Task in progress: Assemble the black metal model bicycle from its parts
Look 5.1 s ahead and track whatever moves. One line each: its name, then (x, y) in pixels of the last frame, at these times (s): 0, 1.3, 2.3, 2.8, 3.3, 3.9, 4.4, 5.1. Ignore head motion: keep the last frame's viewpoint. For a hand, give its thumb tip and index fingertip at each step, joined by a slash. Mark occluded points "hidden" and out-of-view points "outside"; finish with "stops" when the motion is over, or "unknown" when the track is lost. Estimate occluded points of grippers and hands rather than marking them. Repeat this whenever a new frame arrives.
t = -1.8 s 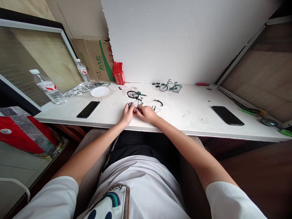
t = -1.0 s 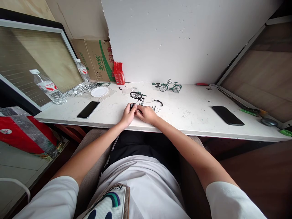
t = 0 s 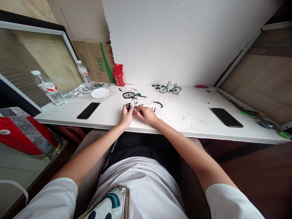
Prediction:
small screwdriver: (139, 111) (141, 106) (140, 108) (140, 109) (141, 110) (144, 106) (146, 103) (151, 97)
right hand: (135, 111)/(136, 111) (141, 105)/(137, 106) (135, 111)/(139, 110) (135, 111)/(138, 108) (136, 110)/(138, 109) (137, 112)/(138, 113) (143, 104)/(145, 105) (142, 101)/(149, 103)

